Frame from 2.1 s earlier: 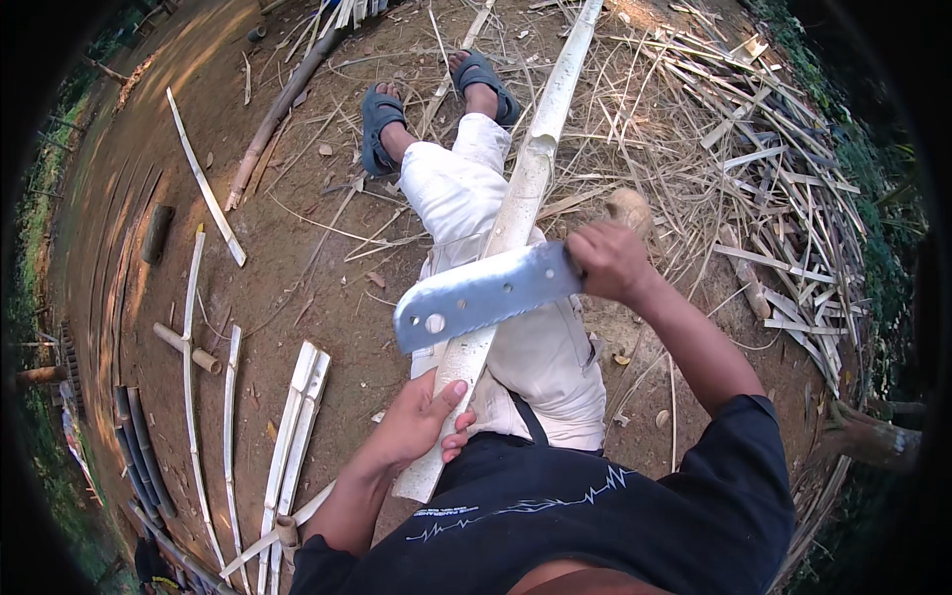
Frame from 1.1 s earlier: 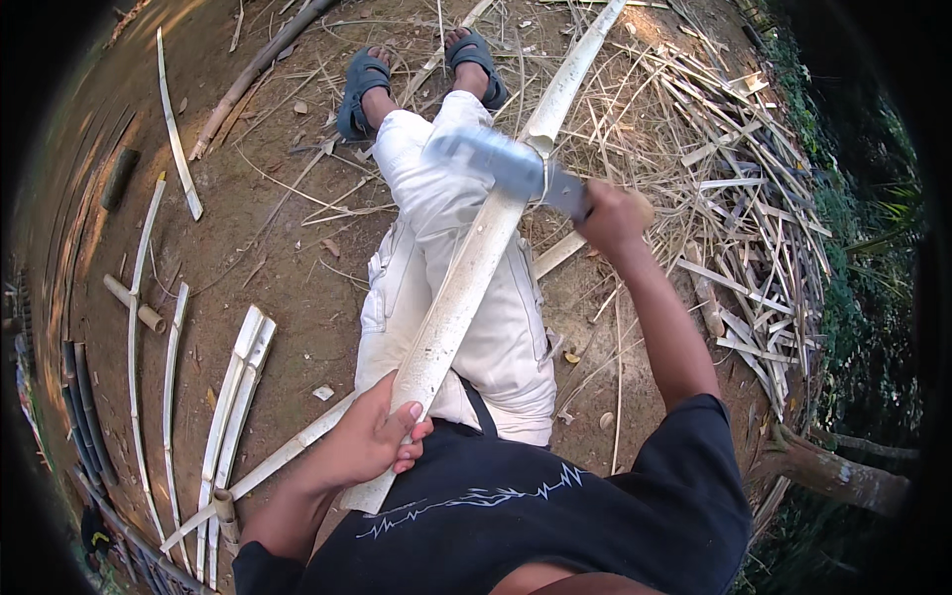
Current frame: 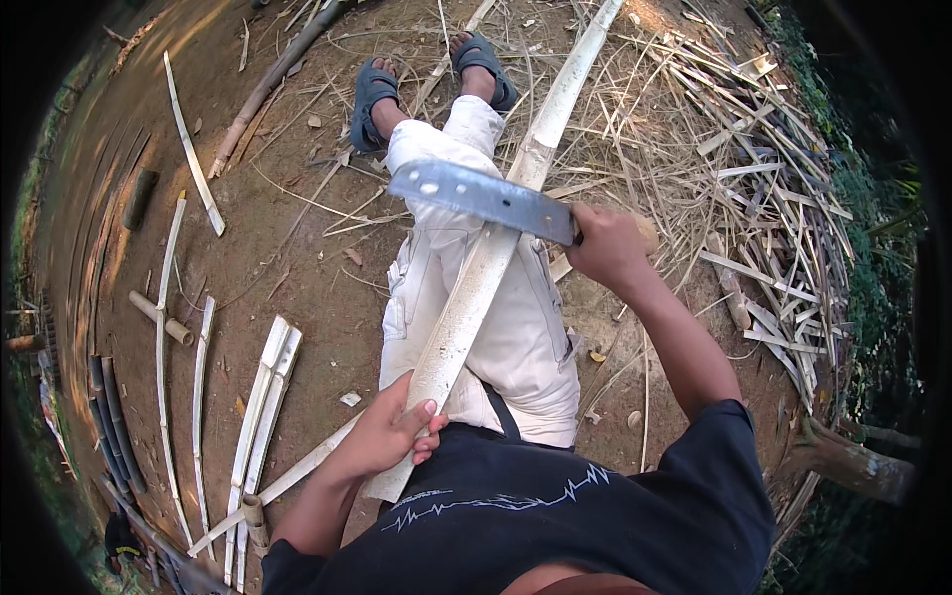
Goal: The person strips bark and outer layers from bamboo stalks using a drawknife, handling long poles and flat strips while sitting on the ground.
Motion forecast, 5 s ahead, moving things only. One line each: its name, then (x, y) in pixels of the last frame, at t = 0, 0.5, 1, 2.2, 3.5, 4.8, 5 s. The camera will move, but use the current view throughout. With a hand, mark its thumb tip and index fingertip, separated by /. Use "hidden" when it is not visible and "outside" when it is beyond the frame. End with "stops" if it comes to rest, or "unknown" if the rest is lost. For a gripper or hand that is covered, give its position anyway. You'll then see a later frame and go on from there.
broad steel knife with holes and wooden handle: (509, 205) (555, 160) (509, 241) (547, 93) (490, 249) (528, 212) (551, 146)
long split bamboo strip, pale inside and dark outside: (494, 245) (498, 228) (512, 200) (481, 212) (479, 215) (476, 245) (466, 226)
left hand: (438, 402)/(446, 385) (431, 409)/(441, 384) (425, 433)/(432, 406) (341, 531)/(346, 522) (403, 424)/(410, 434) (400, 450)/(407, 461) (383, 454)/(390, 463)
right hand: (574, 227)/(584, 219) (593, 216)/(606, 211) (586, 201)/(595, 200) (592, 139)/(603, 137) (560, 267)/(565, 252) (587, 218)/(593, 209) (598, 187)/(606, 181)

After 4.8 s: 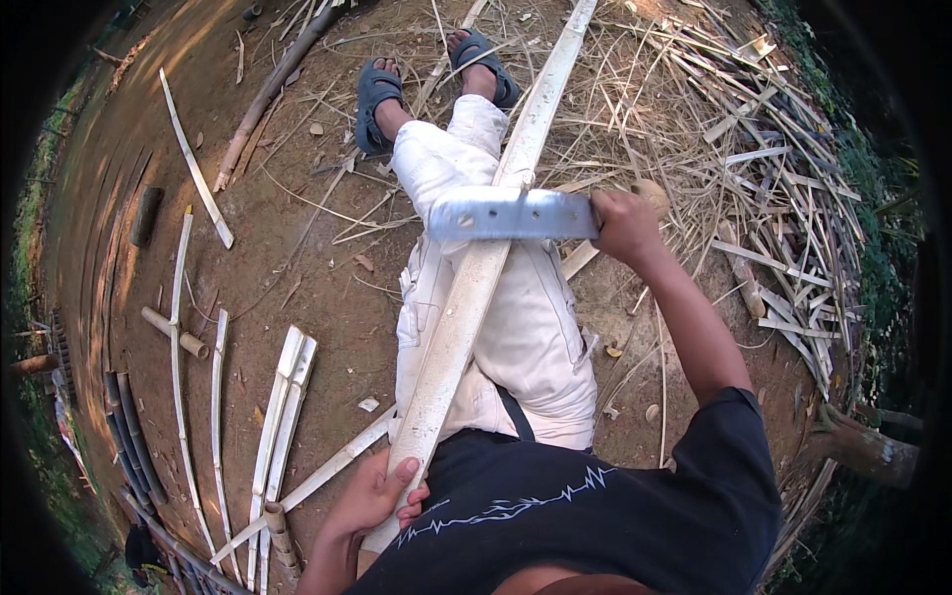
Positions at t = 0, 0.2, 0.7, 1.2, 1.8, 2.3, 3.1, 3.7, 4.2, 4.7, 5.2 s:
broad steel knife with holes and wooden handle: (535, 214) (555, 147) (658, 103) (597, 254) (574, 265) (594, 256) (456, 329) (482, 225) (508, 199) (524, 197) (484, 241)
long split bamboo strip, pale inside and dark outside: (485, 253) (475, 235) (473, 223) (465, 195) (465, 178) (459, 228) (508, 192) (486, 259) (495, 256) (500, 262) (490, 278)
left hand: (419, 461)/(426, 471) (402, 465)/(409, 473) (358, 523)/(367, 526) (350, 478)/(359, 484) (388, 427)/(335, 384) (371, 418)/(390, 421) (448, 356)/(451, 361) (467, 364)/(466, 369) (478, 367)/(483, 362) (484, 369)/(488, 362) (479, 362)/(484, 354)
right hand: (596, 218)/(601, 209) (605, 185)/(613, 179) (658, 151)/(664, 160) (591, 294)/(599, 299) (570, 306)/(585, 305) (583, 298)/(592, 304) (528, 343)/(539, 328) (547, 271)/(559, 259) (564, 245)/(578, 238) (584, 248)/(591, 242) (559, 251)/(571, 240)

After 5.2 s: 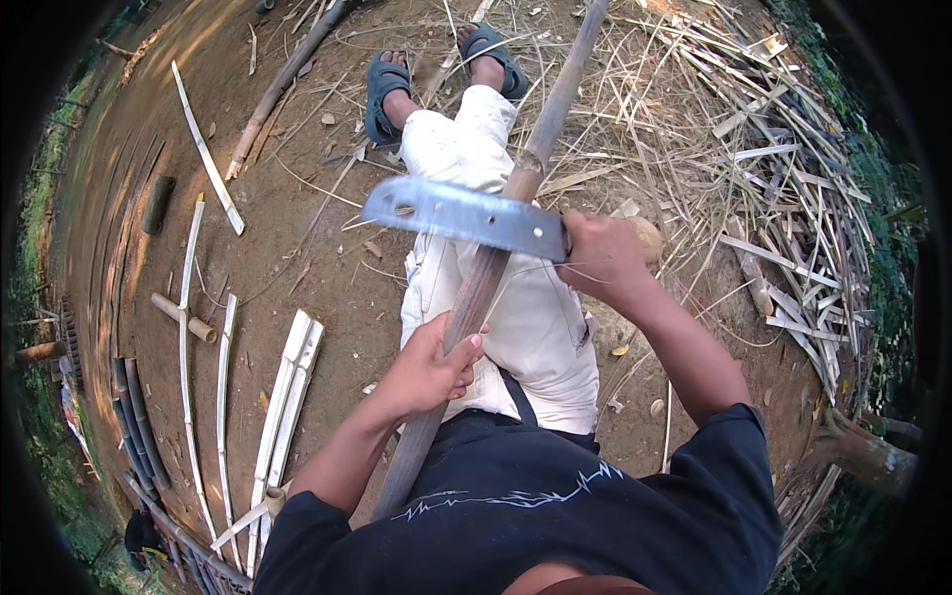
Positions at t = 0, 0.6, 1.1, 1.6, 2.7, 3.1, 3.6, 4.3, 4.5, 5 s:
broad steel knife with holes and wooden handle: (491, 222) (534, 153) (613, 110) (515, 240) (536, 225) (575, 178) (500, 279) (487, 255) (509, 228) (515, 239)
long split bamboo strip, pale inside and dark outside: (495, 256) (498, 233) (488, 225) (488, 278) (491, 266) (497, 256) (500, 240) (486, 291) (491, 273) (491, 278)
left hand: (481, 339)/(487, 332) (474, 346)/(480, 339) (437, 385)/(448, 383) (460, 390)/(468, 391) (454, 396)/(461, 399) (451, 404)/(459, 405) (458, 404)/(459, 403) (460, 404)/(464, 396) stops
right hand: (566, 234)/(578, 223) (582, 204)/(598, 195) (629, 164)/(641, 177) (585, 276)/(595, 267) (587, 267)/(597, 258) (592, 256)/(604, 250) (567, 284)/(575, 271) (559, 299)/(565, 284) (565, 289)/(572, 272) (572, 280)/(581, 268)

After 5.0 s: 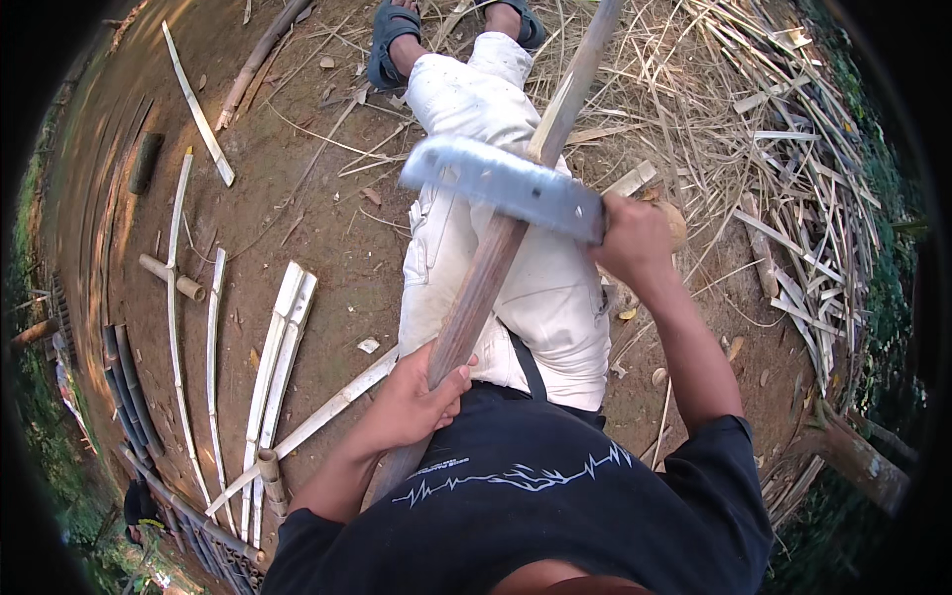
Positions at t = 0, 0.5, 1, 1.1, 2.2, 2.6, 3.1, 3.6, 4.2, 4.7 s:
broad steel knife with holes and wooden handle: (530, 192) (502, 231) (570, 122) (625, 67) (593, 184) (540, 188) (520, 177) (623, 67) (549, 157) (632, 86)
long split bamboo strip, pale inside and dark outside: (506, 232) (519, 190) (508, 211) (505, 202) (550, 103) (569, 109) (537, 132) (536, 141) (546, 120) (544, 137)
left hand: (466, 368)/(473, 361) (468, 358)/(474, 349) (456, 379)/(462, 372) (439, 391)/(444, 384) (514, 212)/(468, 204) (503, 268)/(491, 282) (443, 355)/(438, 357) (444, 356)/(438, 359) (450, 356)/(447, 363) (446, 351)/(447, 358)
right hand: (589, 240)/(600, 228) (596, 241)/(603, 231) (627, 172)/(635, 167) (661, 130)/(670, 132) (604, 241)/(614, 241) (590, 228)/(600, 217) (588, 168)/(598, 161) (638, 126)/(644, 134) (610, 163)/(620, 160) (633, 146)/(642, 151)

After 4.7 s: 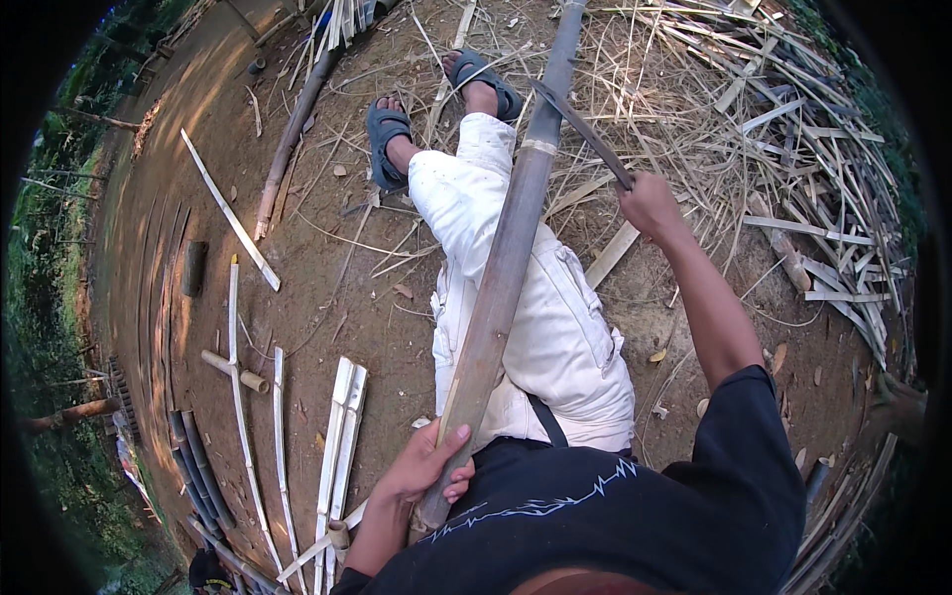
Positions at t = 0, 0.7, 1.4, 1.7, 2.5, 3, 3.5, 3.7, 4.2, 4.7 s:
broad steel knife with holes and wooden handle: (592, 140) (546, 203) (541, 226) (543, 210) (660, 257) (660, 266) stops
long split bamboo strip, pale inside and dark outside: (519, 223) (511, 236) (521, 200) (517, 237) (517, 170) (494, 147) (491, 174) (464, 190) (474, 193) (483, 143)
left hand: (466, 429)/(472, 433) (469, 429)/(472, 437) (479, 430)/(480, 435) (481, 422)/(479, 426) (469, 428)/(458, 423) (491, 247)/(476, 241) (427, 444)/(368, 414) (426, 453)/(398, 451) (456, 408)/(442, 414) (476, 188)/(487, 210)
right hand: (615, 197)/(627, 197) (600, 217)/(611, 210) (600, 227)/(609, 218) (605, 229)/(612, 219) (646, 289)/(659, 290) (493, 154)/(477, 151) (477, 134)/(476, 137) (463, 141)/(470, 139) (487, 69)/(490, 71) (495, 290)/(489, 257)

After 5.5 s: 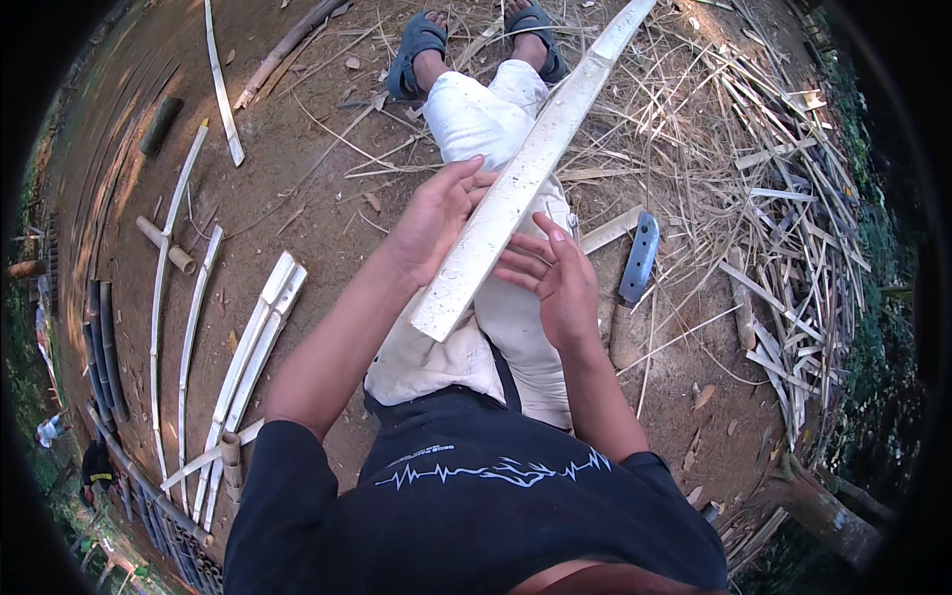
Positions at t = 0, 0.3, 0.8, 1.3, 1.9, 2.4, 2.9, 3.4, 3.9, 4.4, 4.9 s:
broad steel knife with holes and wooden handle: (637, 272) (637, 272) (637, 272) (637, 270) (552, 248) (617, 145) (618, 113) (618, 109) (665, 63) (496, 297) (488, 286)
long split bamboo strip, pale inside and dark outside: (533, 164) (564, 166) (535, 132) (563, 139) (596, 145) (576, 144) (574, 132) (564, 135) (560, 125) (624, 108) (587, 149)
left hand: (477, 156)/(517, 182) (468, 205)/(496, 229) (482, 292)/(460, 293) (480, 313)/(450, 282) (511, 337)/(491, 307) (473, 356)/(456, 331) (456, 348)/(434, 323) (444, 357)/(421, 331) (425, 379)/(401, 358) (509, 337)/(499, 317) (501, 346)/(505, 327)
right hand: (546, 239)/(528, 221) (522, 253)/(506, 237) (621, 244)/(613, 245) (612, 316)/(631, 316) (592, 306)/(611, 293) (652, 192)/(667, 190) (658, 181)/(670, 172) (669, 157)/(678, 149) (682, 123)/(692, 125) (573, 317)/(584, 292) (567, 339)/(575, 309)

